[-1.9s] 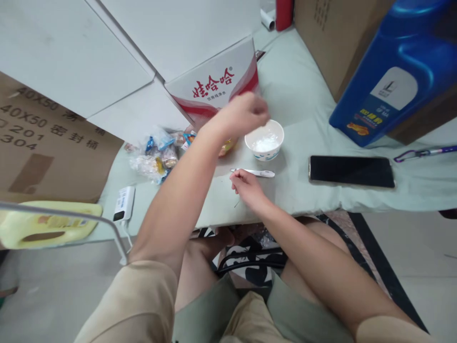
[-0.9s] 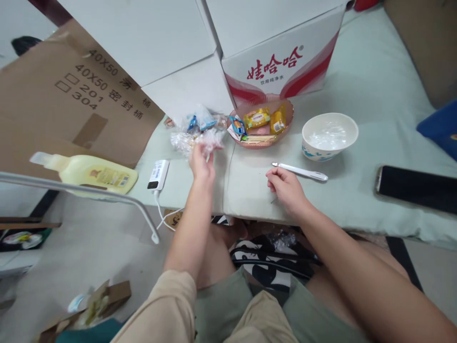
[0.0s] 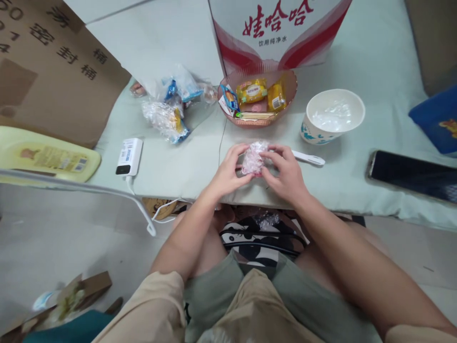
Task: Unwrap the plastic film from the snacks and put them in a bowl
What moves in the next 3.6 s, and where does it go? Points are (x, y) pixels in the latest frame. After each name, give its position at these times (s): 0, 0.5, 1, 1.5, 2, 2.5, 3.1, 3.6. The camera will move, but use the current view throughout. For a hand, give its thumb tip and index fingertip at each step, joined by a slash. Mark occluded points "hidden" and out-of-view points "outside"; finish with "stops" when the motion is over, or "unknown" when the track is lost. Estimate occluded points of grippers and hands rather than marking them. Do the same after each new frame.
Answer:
white utility knife: (304, 157) (304, 157) (304, 157) (286, 152) (264, 158) (257, 162) (289, 157) (287, 162)
red and orange snack packet: (253, 160) (258, 158) (259, 155) (231, 141) (243, 143) (236, 137) (245, 155) (245, 159)
clear plastic film: (253, 158) (258, 156) (259, 153) (231, 139) (243, 141) (236, 135) (250, 166) (241, 170)
left hand: (254, 178)/(253, 148) (260, 172)/(259, 149) (259, 169)/(255, 153) (235, 151)/(215, 137) (251, 157)/(231, 140) (240, 146)/(220, 135) (215, 139)/(227, 139) (241, 159)/(234, 165)
right hand: (264, 167)/(259, 156) (265, 168)/(255, 164) (264, 165)/(255, 166) (287, 158)/(283, 146) (262, 164)/(256, 165) (259, 172)/(254, 176) (274, 167)/(267, 150) (248, 199)/(235, 197)

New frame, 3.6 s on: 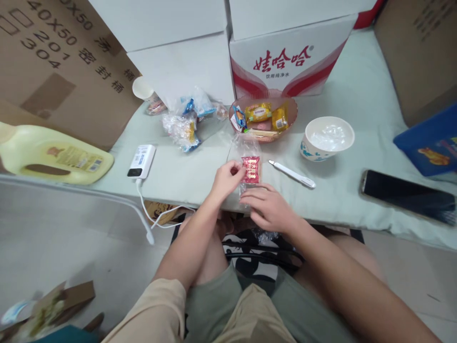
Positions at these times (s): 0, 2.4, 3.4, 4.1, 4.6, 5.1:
red and orange snack packet: (251, 170) (262, 120) stops
clear plastic film: (248, 179) (214, 176) (245, 166) (237, 183) (257, 187) (255, 184)
left hand: (248, 169)/(242, 174) (195, 169)/(201, 167) (205, 154)/(199, 142) (195, 172)/(192, 178) (222, 162)/(222, 164) (230, 152)/(229, 155)
right hand: (253, 206)/(240, 203) (236, 184)/(247, 153) (297, 158)/(316, 144) (292, 186)/(295, 190) (300, 169)/(306, 163) (299, 173)/(300, 161)

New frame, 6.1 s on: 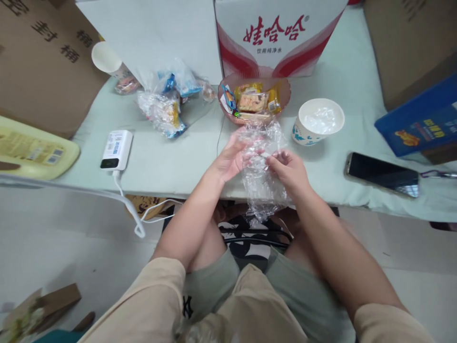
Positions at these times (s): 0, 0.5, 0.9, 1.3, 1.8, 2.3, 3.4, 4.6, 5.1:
clear plastic film: (262, 171) (259, 165) (250, 162) (260, 172) (241, 174) (246, 179) (256, 166) (281, 142) (325, 122)
left hand: (249, 135)/(250, 125) (255, 158)/(257, 152) (239, 155)/(240, 147) (240, 160)/(243, 156) (236, 163)/(236, 148) (236, 156)/(239, 144) (245, 166)/(241, 147) (288, 141)/(270, 138) (314, 125)/(309, 127)
right hand: (261, 156)/(271, 161) (265, 153)/(264, 158) (274, 155)/(269, 143) (286, 158)/(283, 147) (255, 185)/(249, 187) (256, 172)/(257, 171) (270, 167)/(279, 149) (301, 152)/(297, 153) (295, 154)/(295, 155)

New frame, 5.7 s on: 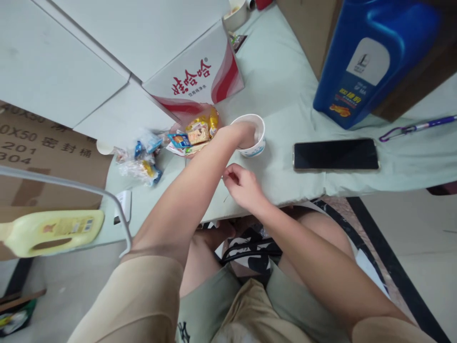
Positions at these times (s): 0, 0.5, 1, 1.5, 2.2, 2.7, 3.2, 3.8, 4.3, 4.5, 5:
yellow snack packet: (146, 169) (146, 169) (129, 173) (201, 190) (205, 185) (208, 186) (208, 183) (220, 193) (202, 185) (201, 184) (193, 177)
clear plastic film: (136, 169) (136, 169) (129, 169) (199, 188) (206, 184) (207, 191) (207, 173) (220, 182) (200, 190) (198, 187) (192, 176)
left hand: (249, 145)/(250, 142) (188, 152)/(185, 154) (136, 173)/(128, 173) (192, 193)/(188, 184) (204, 201)/(212, 175) (219, 194)/(207, 174) (211, 194)/(208, 178) (216, 208)/(221, 185) (207, 194)/(208, 178) (197, 201)/(203, 179) (187, 182)/(194, 174)
right hand: (224, 178)/(224, 180) (217, 185)/(218, 188) (201, 199)/(205, 200) (202, 198)/(206, 178) (208, 193)/(212, 166) (198, 206)/(194, 185) (229, 167)/(234, 148) (220, 168)/(224, 167) (212, 200)/(199, 198) (208, 198)/(203, 196) (217, 192)/(206, 186)

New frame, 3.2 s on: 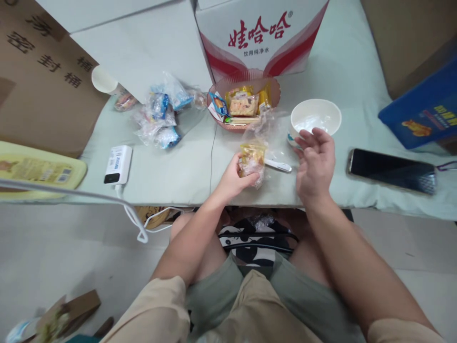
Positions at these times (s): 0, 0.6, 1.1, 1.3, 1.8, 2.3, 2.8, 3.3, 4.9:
white utility knife: (277, 165) (277, 165) (277, 165) (277, 165) (262, 160) (276, 155) (255, 163) (281, 158) (275, 159)
yellow snack packet: (251, 161) (263, 175) (248, 161) (248, 159) (238, 149) (227, 143) (221, 138) (253, 160) (242, 165)
clear plastic film: (261, 148) (275, 163) (246, 166) (246, 162) (238, 148) (229, 142) (223, 138) (256, 162) (227, 171)
left hand: (261, 174)/(250, 156) (266, 190)/(262, 167) (259, 172)/(252, 155) (253, 176)/(250, 154) (239, 151)/(237, 146) (236, 154)/(222, 140) (231, 151)/(214, 135) (258, 173)/(245, 152) unknown
right hand: (303, 148)/(307, 129) (288, 146)/(285, 147) (261, 180)/(245, 174) (257, 177)/(248, 173) (266, 172)/(254, 163) (279, 162)/(274, 168) (265, 173)/(262, 182) (284, 161)/(282, 157) (251, 198)/(241, 188)

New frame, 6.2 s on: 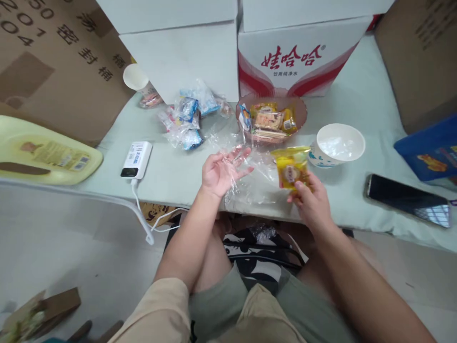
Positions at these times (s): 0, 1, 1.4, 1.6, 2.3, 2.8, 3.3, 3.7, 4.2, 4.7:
yellow snack packet: (291, 169) (282, 85) (275, 95) stops
clear plastic film: (243, 171) (229, 149) (225, 154) (226, 160) (269, 173) (264, 175) (270, 182) (281, 195) (271, 189) (269, 200)
left hand: (226, 152)/(230, 159) (217, 143)/(215, 147) (209, 147)/(211, 154) (203, 149)/(208, 161) (246, 164)/(234, 154) (245, 181)/(217, 139) (238, 179)/(242, 175) (248, 194)/(242, 179) (239, 173)/(231, 149) (247, 176)/(243, 158)
right hand: (292, 181)/(292, 174) (284, 94)/(293, 77) (273, 148)/(278, 138) (271, 167)/(275, 154) (310, 161)/(320, 148) (311, 181)/(323, 155) (311, 183)/(306, 183) (321, 185)/(321, 186) (313, 184)/(321, 161) (305, 186)/(306, 174)

